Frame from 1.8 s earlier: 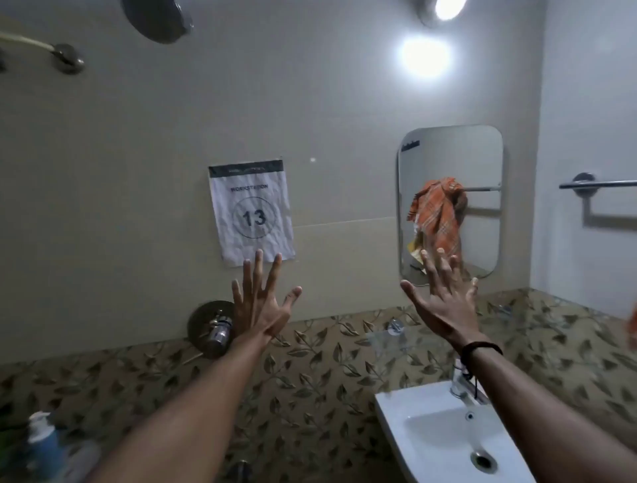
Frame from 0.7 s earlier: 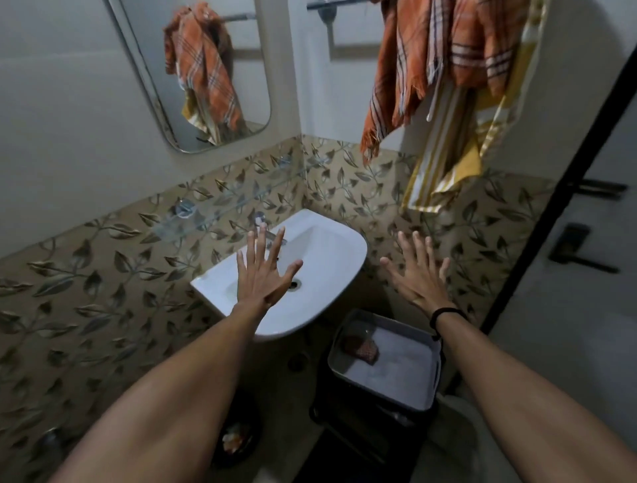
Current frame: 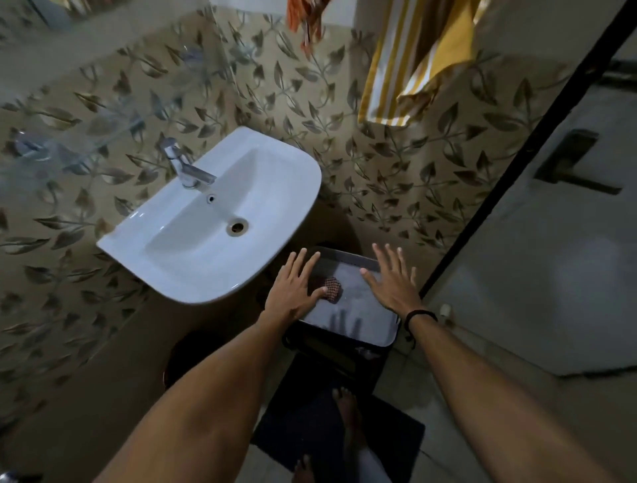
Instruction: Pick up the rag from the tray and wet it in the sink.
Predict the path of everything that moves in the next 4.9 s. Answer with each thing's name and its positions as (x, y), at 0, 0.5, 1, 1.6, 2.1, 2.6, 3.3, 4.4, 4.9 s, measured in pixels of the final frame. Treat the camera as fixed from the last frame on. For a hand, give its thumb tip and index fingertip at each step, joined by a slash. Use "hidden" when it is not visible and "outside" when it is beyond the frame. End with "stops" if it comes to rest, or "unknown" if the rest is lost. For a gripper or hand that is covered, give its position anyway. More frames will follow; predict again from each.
red and white checkered rag: (329, 289) (329, 289) (319, 287) (342, 252) (278, 219) (188, 226) (173, 221) (155, 196) (170, 199)
left hand: (327, 285)/(315, 251) (328, 294)/(315, 271) (317, 300)/(305, 275) (342, 259)/(340, 254) (252, 216)/(257, 221) (141, 206)/(185, 225) (152, 213)/(166, 212) (145, 213)/(142, 198) (174, 202)/(168, 186)
right hand: (363, 269)/(377, 245) (341, 282)/(345, 274) (329, 284)/(326, 280) (348, 231)/(341, 229) (282, 186)/(282, 187) (182, 216)/(172, 211) (179, 207)/(182, 220) (167, 178)/(162, 179) (194, 174)/(203, 173)

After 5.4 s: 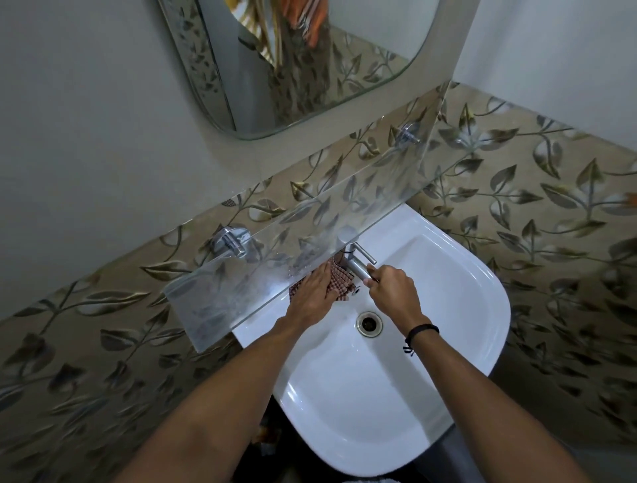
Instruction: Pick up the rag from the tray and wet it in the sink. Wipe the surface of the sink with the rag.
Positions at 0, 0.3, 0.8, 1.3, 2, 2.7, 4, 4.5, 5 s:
red and white checkered rag: (327, 282) (334, 273) (327, 280) (328, 282) (318, 287) (308, 296) (271, 319) (260, 329) (262, 329)
left hand: (334, 287)/(326, 260) (343, 279)/(331, 256) (342, 286)/(325, 266) (333, 279)/(330, 268) (330, 292)/(323, 266) (321, 302)/(315, 274) (288, 322)/(278, 294) (279, 330)/(265, 304) (279, 331)/(266, 305)
right hand: (369, 278)/(378, 284) (368, 278)/(376, 283) (368, 276)/(376, 281) (366, 277)/(376, 280) (365, 276)/(372, 278) (364, 275)/(370, 274) (363, 277)/(369, 286) stops

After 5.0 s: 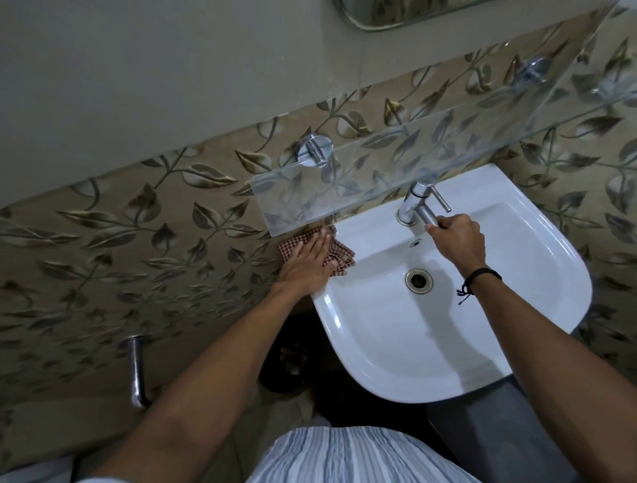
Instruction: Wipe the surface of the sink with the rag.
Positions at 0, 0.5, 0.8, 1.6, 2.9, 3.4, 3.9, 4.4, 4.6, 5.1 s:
red and white checkered rag: (317, 252) (317, 253) (316, 256) (319, 263) (332, 312) (332, 312) (338, 322) (330, 331) (324, 316) (331, 330)
left hand: (333, 257)/(326, 232) (331, 259)/(323, 233) (322, 264)/(311, 237) (328, 270)/(315, 243) (348, 324)/(340, 291) (347, 322)/(341, 288) (317, 297)/(321, 279) (326, 264)/(333, 246) (332, 258)/(341, 239) (346, 261)/(345, 234)
right hand: (429, 225)/(431, 235) (430, 226)/(433, 238) (430, 227)/(437, 241) (430, 228)/(441, 243) (428, 227)/(434, 239) (432, 228)/(439, 244) (370, 308)/(364, 300) (348, 330)/(341, 301) (333, 308)/(341, 293) (341, 321)/(347, 302)

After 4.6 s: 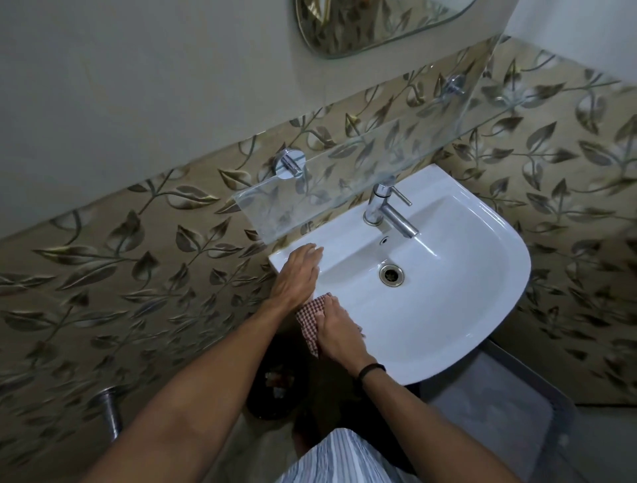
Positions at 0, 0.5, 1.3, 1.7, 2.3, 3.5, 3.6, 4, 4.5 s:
red and white checkered rag: (316, 322) (325, 333) (374, 363) (412, 362) (443, 350) (475, 328) (473, 330) (494, 308) (504, 295)
left hand: (314, 265)/(318, 246) (327, 266)/(321, 241) (336, 279)/(322, 256) (336, 279)/(323, 256) (365, 305)/(362, 276) (452, 226)/(453, 200) (455, 225)/(452, 200) (464, 227)/(459, 201) (457, 229)/(448, 204)
right hand: (323, 312)/(327, 297) (334, 322)/(335, 303) (370, 364)/(371, 342) (402, 362)/(417, 344) (445, 354)/(479, 352) (477, 331)/(496, 331) (476, 332)/(499, 332) (495, 305)/(525, 306) (506, 291)/(530, 293)

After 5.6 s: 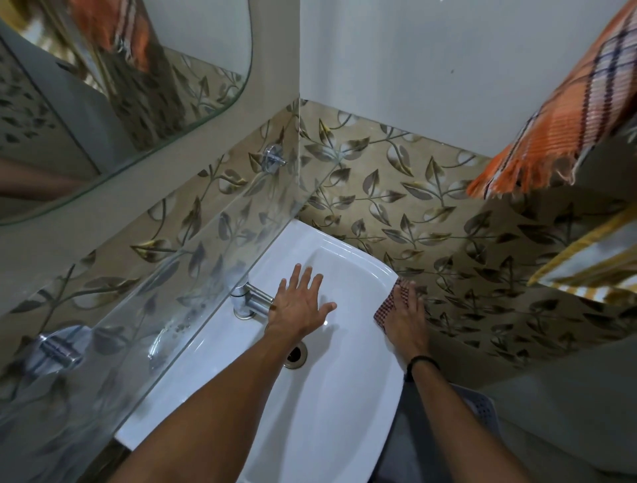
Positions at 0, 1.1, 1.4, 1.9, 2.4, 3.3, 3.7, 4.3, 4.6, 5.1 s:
red and white checkered rag: (394, 305) (381, 291) (383, 291) (374, 281) (372, 277) (349, 263) (333, 256) (319, 247) (318, 246) (308, 239)
left hand: (332, 300)/(317, 270) (331, 301)/(319, 269) (332, 303)/(318, 270) (329, 304)/(316, 273) (329, 304)/(315, 273) (329, 304)/(316, 273) (328, 306)/(315, 275) (319, 312)/(314, 279) stops
right hand: (387, 320)/(399, 295) (378, 306)/(386, 271) (379, 304)/(389, 271) (373, 289)/(376, 262) (372, 288)/(372, 264) (354, 264)/(342, 247) (335, 255)/(326, 240) (317, 245)/(310, 232) (317, 243)/(313, 233) (304, 247)/(308, 243)

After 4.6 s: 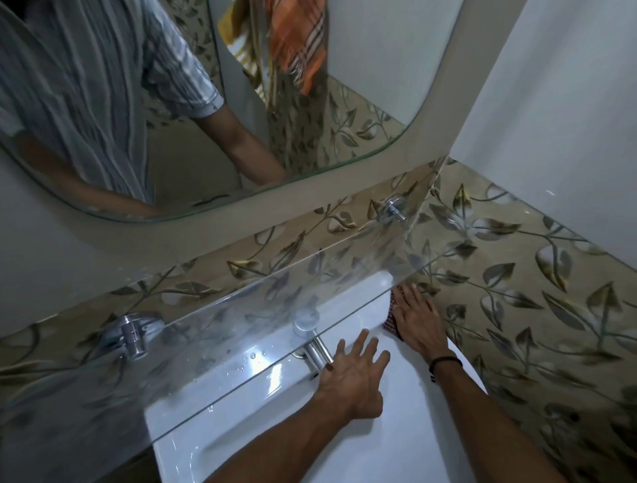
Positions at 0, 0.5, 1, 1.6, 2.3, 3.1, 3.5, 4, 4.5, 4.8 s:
red and white checkered rag: (400, 311) (391, 297) (390, 302) (395, 302) (395, 303) (388, 305) (367, 314) (377, 307) (356, 314) (340, 331)
left hand: (371, 389)/(381, 348) (371, 389)/(380, 348) (371, 390)/(380, 347) (370, 389)/(379, 347) (371, 388)/(381, 345) (285, 412)/(299, 390) (274, 403)/(280, 385) (272, 402)/(280, 383) (274, 396)/(280, 378) (274, 403)/(280, 380)
right hand: (400, 309)/(400, 294) (384, 306)/(389, 301) (378, 307)/(380, 305) (385, 309)/(382, 296) (387, 305)/(384, 283) (368, 313)/(373, 299) (345, 320)/(351, 309) (356, 313)/(361, 314) (329, 327)/(333, 312) (321, 348)/(318, 321)

